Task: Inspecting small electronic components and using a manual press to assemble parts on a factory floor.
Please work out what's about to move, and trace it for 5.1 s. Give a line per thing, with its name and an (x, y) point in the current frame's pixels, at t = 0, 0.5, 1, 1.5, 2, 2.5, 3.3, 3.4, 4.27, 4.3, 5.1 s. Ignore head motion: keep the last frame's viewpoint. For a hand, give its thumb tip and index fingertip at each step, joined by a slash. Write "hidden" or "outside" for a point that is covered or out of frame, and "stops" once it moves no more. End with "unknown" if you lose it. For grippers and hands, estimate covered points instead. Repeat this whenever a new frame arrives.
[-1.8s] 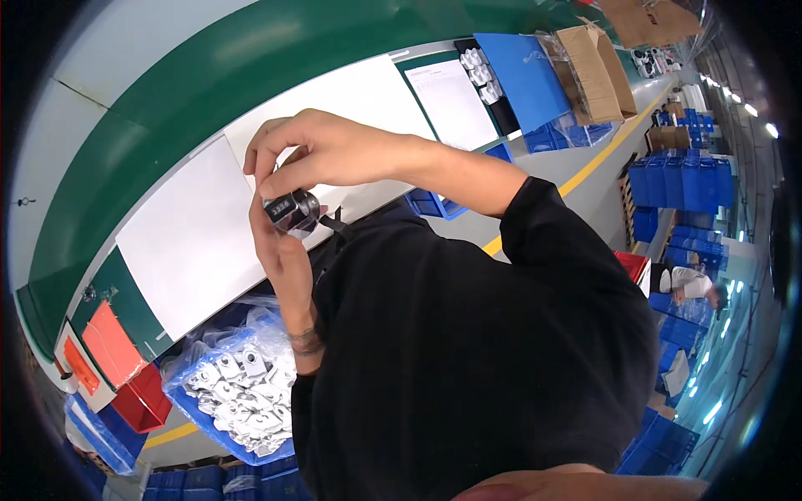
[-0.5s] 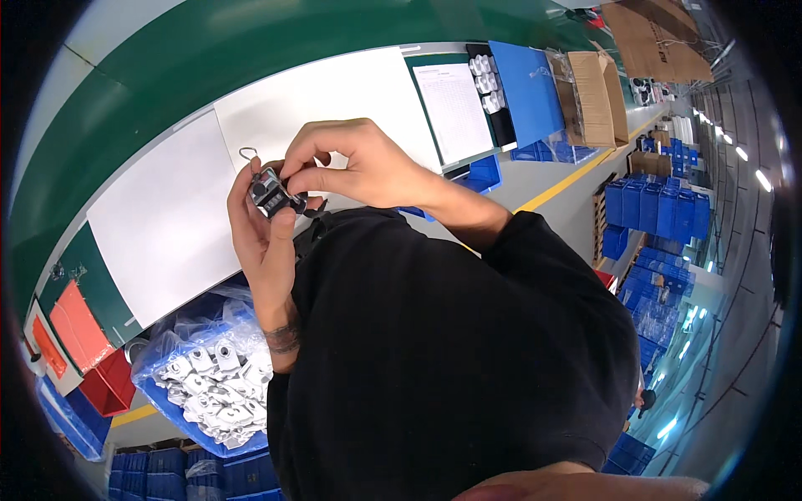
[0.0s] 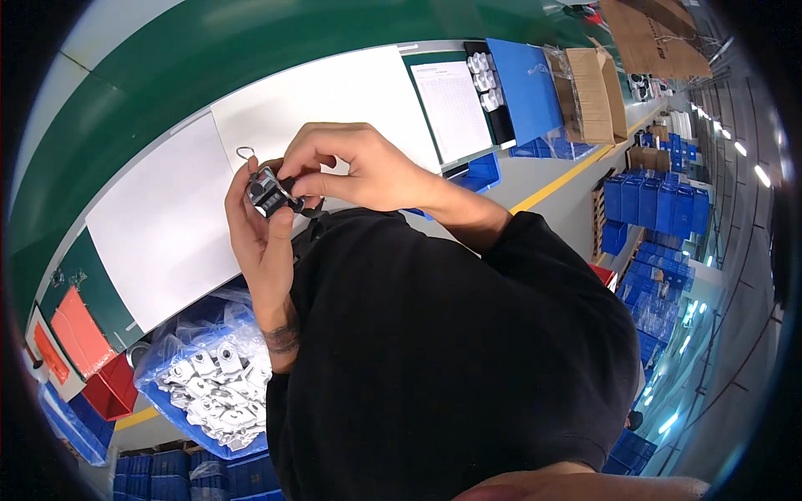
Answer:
left hand: (286, 203)/(251, 163) (295, 198)/(263, 156) (294, 195)/(258, 152) (298, 199)/(260, 153) (300, 205)/(255, 157) (300, 211)/(254, 157) (278, 212)/(257, 160) (242, 207)/(255, 166) (239, 191)/(255, 170) stops
right hand: (300, 188)/(290, 178) (304, 180)/(299, 171) (310, 177)/(299, 164) (312, 183)/(302, 165) (313, 182)/(303, 171) (314, 188)/(305, 177) (312, 189)/(303, 179) (307, 193)/(300, 181) (298, 193)/(293, 180) stops

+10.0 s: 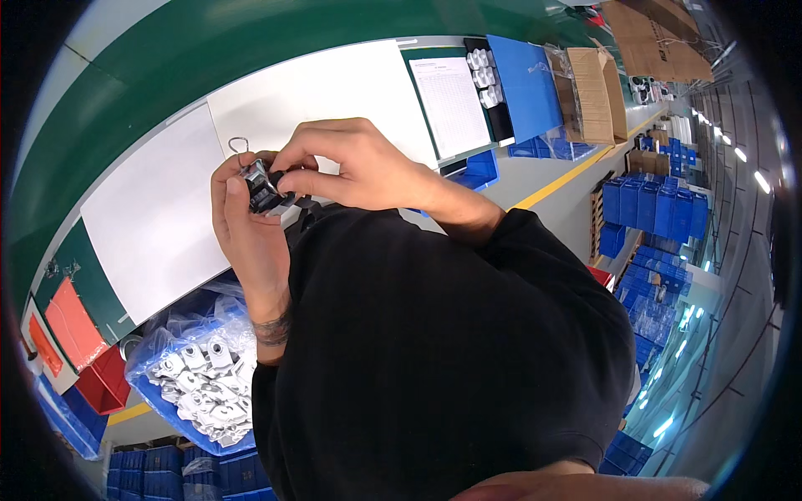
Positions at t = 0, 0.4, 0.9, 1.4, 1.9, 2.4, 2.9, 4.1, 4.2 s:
left hand: (229, 178)/(247, 157) (228, 178)/(246, 156) (229, 176)/(248, 155) (231, 174)/(250, 155) (233, 176)/(252, 156) (235, 177)/(253, 157) (236, 176)/(253, 158) (207, 183)/(244, 153) (207, 183)/(243, 153)
right hand: (288, 186)/(282, 168) (287, 181)/(284, 166) (287, 180)/(286, 166) (284, 179)/(290, 166) (284, 174)/(294, 168) (282, 172)/(295, 170) (281, 169)/(298, 170) (289, 164)/(287, 161) (288, 167)/(285, 161)

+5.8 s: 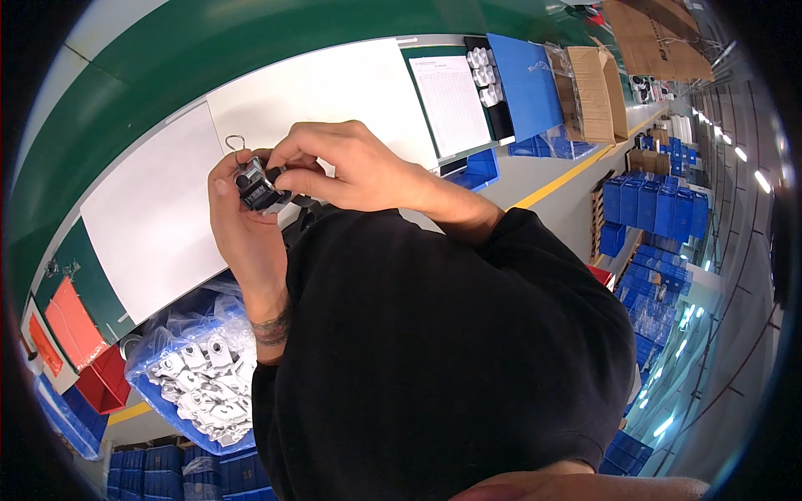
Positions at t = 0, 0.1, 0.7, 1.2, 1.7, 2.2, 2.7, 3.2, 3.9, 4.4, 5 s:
left hand: (216, 180)/(243, 155) (220, 179)/(243, 155) (226, 177)/(243, 157) (214, 179)/(244, 156) (210, 181)/(246, 156) (211, 181)/(246, 155) (214, 179)/(251, 154) (218, 187)/(252, 156) (226, 187)/(254, 158) (243, 190)/(264, 163) (191, 187)/(238, 153)
right hand: (285, 183)/(280, 163) (286, 185)/(281, 165) (285, 187)/(279, 167) (284, 185)/(280, 166) (283, 181)/(287, 165) (281, 179)/(289, 167) (283, 169)/(295, 169) (282, 163)/(295, 177) (279, 157)/(310, 193) (279, 162)/(315, 194) (286, 152)/(299, 184)

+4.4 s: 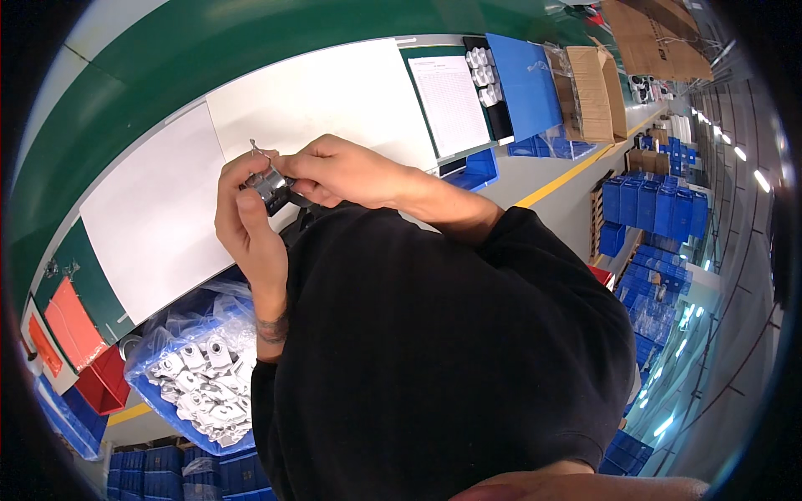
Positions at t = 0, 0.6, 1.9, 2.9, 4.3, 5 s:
metal hand tally counter: (268, 189) (255, 182) (256, 178) (261, 179) stops
left hand: (242, 189)/(263, 163) (190, 186)/(237, 153) (224, 167)/(238, 149) (229, 166)/(244, 149) unknown
right hand: (278, 162)/(313, 193) (285, 152)/(298, 184) (279, 177)/(268, 159) (276, 174)/(276, 160) (277, 173)/(273, 156) (278, 173)/(274, 154)

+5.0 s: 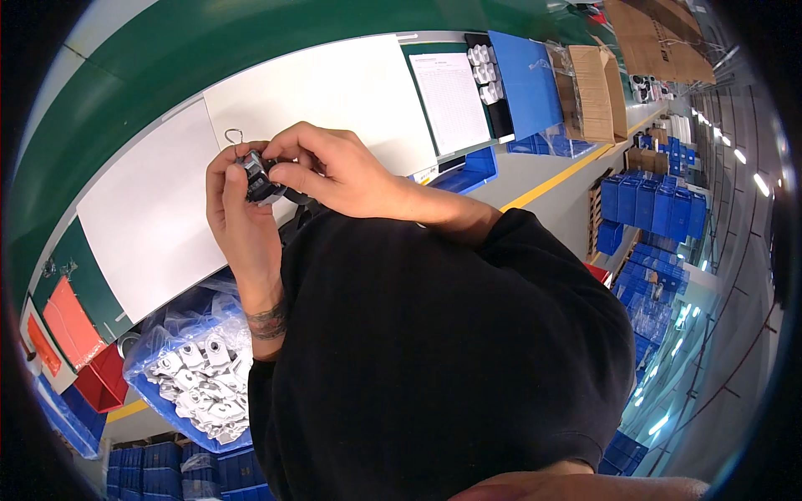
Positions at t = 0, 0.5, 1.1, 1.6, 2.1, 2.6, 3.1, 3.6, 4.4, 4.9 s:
metal hand tally counter: (261, 177) (261, 178) (269, 181) (273, 181) (278, 180) (277, 180) (267, 175) (264, 174) (280, 160) (311, 143)
left hand: (228, 166)/(243, 147) (227, 168)/(244, 148) (236, 168)/(251, 148) (242, 167)/(255, 149) (249, 168)/(257, 150) (250, 168)/(257, 148) (232, 162)/(251, 143) (226, 162)/(248, 144) (255, 148)/(262, 138) (248, 197)/(254, 194)
right hand: (277, 175)/(273, 155) (278, 173)/(278, 160) (282, 163)/(298, 168) (283, 159)/(302, 168) (283, 156)/(292, 171) (281, 149)/(306, 186) (280, 153)/(288, 162) (278, 167)/(273, 151) (283, 180)/(276, 145) (311, 156)/(312, 126)

